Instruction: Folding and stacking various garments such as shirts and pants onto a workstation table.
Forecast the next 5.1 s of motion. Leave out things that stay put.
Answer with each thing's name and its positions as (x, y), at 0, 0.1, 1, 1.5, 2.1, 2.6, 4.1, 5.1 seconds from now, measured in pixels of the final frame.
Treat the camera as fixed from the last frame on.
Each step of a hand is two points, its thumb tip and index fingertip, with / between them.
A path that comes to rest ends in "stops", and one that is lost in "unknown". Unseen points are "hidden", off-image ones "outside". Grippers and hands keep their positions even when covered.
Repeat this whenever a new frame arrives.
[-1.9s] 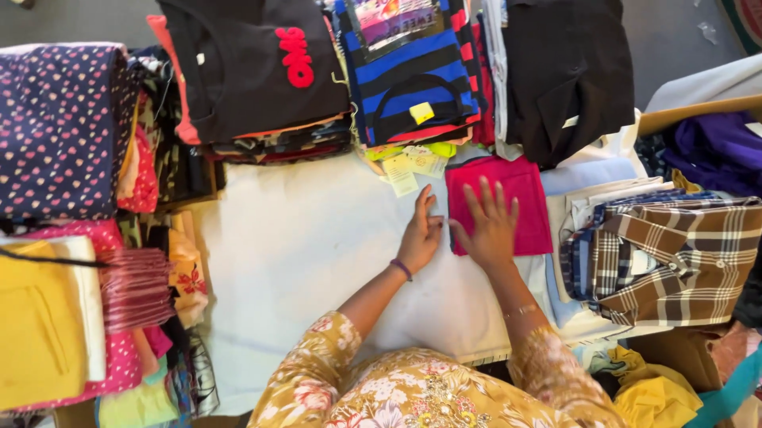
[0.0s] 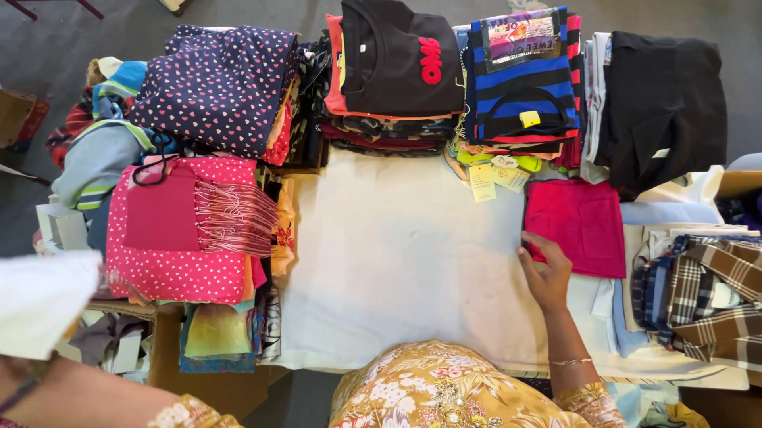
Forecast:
folded yellow and white garments: hidden (70, 303) (466, 275) (474, 272) (472, 276) (476, 282) (588, 215) (610, 264)
right hand: (519, 248)/(526, 235) (499, 256)/(500, 242) (509, 269)/(479, 263) (488, 282)/(500, 278) (491, 282)/(510, 275) (482, 300)/(491, 273) (524, 218)/(552, 199) (504, 313)/(508, 295)

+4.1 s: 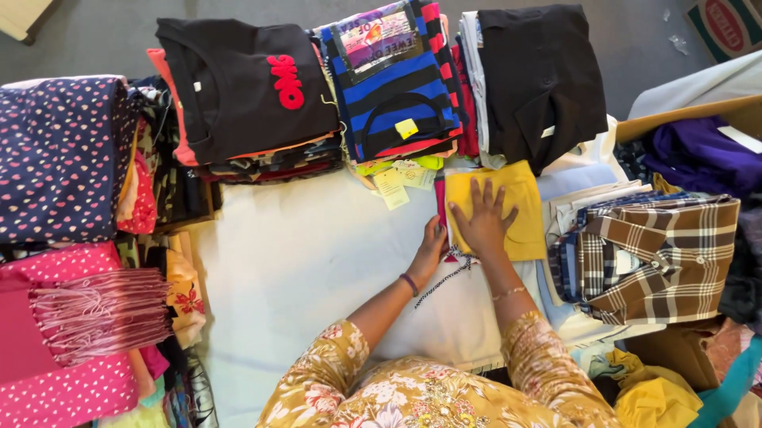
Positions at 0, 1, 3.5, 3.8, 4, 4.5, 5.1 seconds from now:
folded yellow and white garments: (495, 214) (519, 236) stops
black pants: (614, 402) (614, 402) hidden (610, 380) (443, 318) (402, 256) (371, 244)
left hand: (444, 228)/(440, 216) (316, 364)/(300, 336) (317, 360)/(303, 334) (317, 357)/(302, 332) (314, 356)/(299, 331) (313, 344)/(286, 324) (331, 300)/(287, 276)
right hand: (449, 206)/(473, 178) (446, 314)/(446, 296) unknown

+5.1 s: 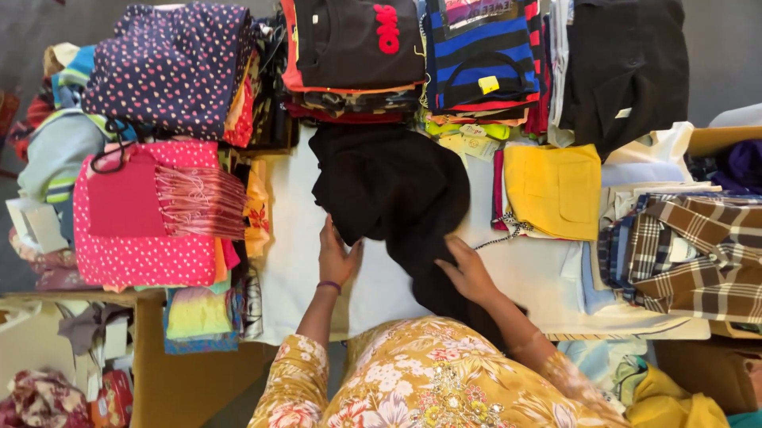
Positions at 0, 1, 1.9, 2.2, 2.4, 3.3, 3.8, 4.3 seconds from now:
folded magenta garment: (498, 190) (496, 185) (562, 44) (566, 46) (579, 35) (570, 30) stops
folded yellow and white garments: (552, 191) (557, 181) (688, 3) (647, 26) (666, 11) (644, 10) stops
black pants: (405, 204) (388, 213) stops
left hand: (361, 244)/(328, 214) (364, 272)/(349, 250) (376, 290)/(366, 267) (374, 289)/(364, 266) (374, 288)/(364, 266) (375, 286)/(365, 266) (374, 285)/(364, 264) (368, 284)/(359, 264)
right hand: (438, 262)/(443, 245) (545, 201)/(541, 195) (654, 64)/(642, 48) (638, 56)/(623, 40) (659, 47)/(644, 31) (582, 24)/(616, 3) (569, 21)/outside (597, 57)/(617, 37)

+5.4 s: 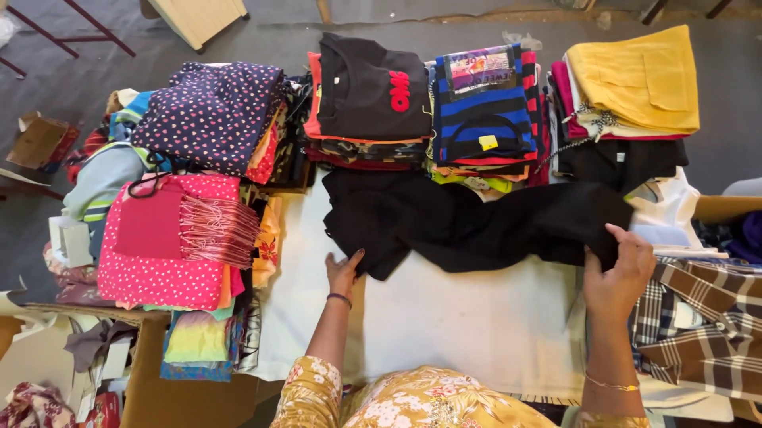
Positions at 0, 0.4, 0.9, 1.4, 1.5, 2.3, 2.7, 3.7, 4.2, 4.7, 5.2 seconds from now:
black pants: (464, 226) (470, 226) (467, 251) (462, 194) (462, 225) (461, 257) (448, 277) (439, 234) (434, 238) (431, 248) (420, 256)
left hand: (363, 251)/(335, 250) (374, 268)/(372, 257) (413, 342)/(410, 327) (338, 251)/(337, 235) (358, 296)/(362, 279) (378, 330)/(377, 328) (302, 235)/(305, 232) (337, 298)/(328, 281) (332, 308)/(331, 290) (341, 305)/(335, 298) (333, 312)/(328, 302)
right hand: (585, 249)/(604, 229) (486, 271)/(494, 245) (451, 307)/(445, 289) (520, 208)/(516, 200) (530, 244)/(520, 235) (504, 290)/(523, 256) (544, 268)/(539, 255) (358, 249)/(353, 230) (341, 238)/(346, 233) (364, 296)/(351, 281) (356, 304)/(342, 278)

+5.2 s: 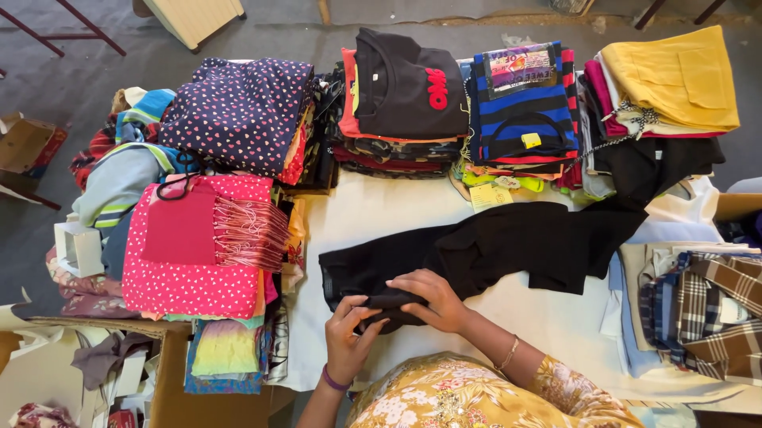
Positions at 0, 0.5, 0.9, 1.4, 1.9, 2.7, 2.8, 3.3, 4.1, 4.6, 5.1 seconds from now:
black pants: (464, 259) (464, 261) (462, 261) (332, 284) (354, 224) (326, 249) (325, 247) (388, 261) (455, 251) (455, 251) (444, 262)
left hand: (382, 319)/(377, 309) (396, 327)/(384, 300) (351, 317)/(344, 304) (208, 274)/(181, 278) (219, 219)/(186, 215) (198, 221)/(167, 222) (196, 229)/(161, 228) (260, 218)/(244, 209) (324, 297)/(318, 291) (334, 267)/(311, 258) (378, 285)/(368, 262)
right hand: (405, 310)/(392, 284) (410, 327)/(414, 318) (412, 319)/(420, 299) (452, 304)/(454, 303) (505, 246)/(524, 226) (393, 315)/(397, 288) (398, 306)/(400, 285) (564, 266)/(561, 250) (559, 301)/(559, 288) (552, 301)/(552, 286) (528, 294)/(528, 285)

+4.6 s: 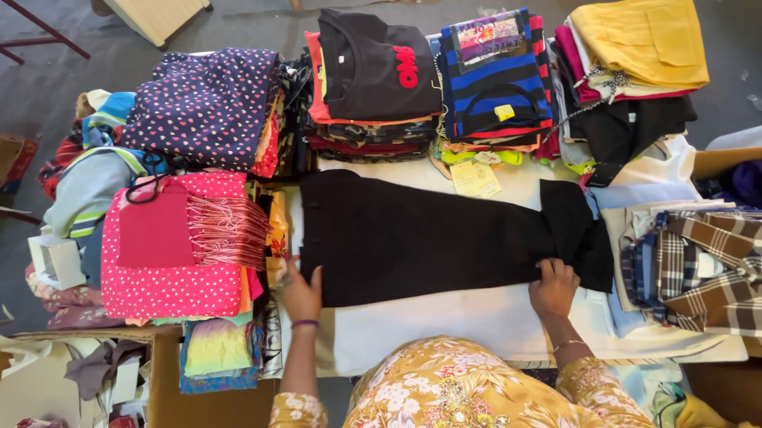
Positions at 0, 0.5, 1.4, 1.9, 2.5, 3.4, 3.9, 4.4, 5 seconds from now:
black pants: (441, 240) (430, 252) (430, 249) (442, 247) (436, 252) (381, 253) (378, 255) (423, 251) (437, 257)
left hand: (320, 267)/(297, 260) (366, 281)/(354, 259) (362, 282)/(353, 260) (363, 281)/(353, 261) (364, 282)/(353, 261) (362, 261)/(370, 252) (388, 263)/(394, 254) (313, 247)/(326, 242) (331, 251)/(320, 236)
right hand: (540, 282)/(539, 267) (515, 278)/(514, 268) (577, 238)/(583, 242) (616, 234)/(610, 227) (584, 229)/(600, 219) (417, 295)/(420, 253) (405, 289)/(409, 251) (597, 245)/(591, 237) (621, 240)/(630, 235)

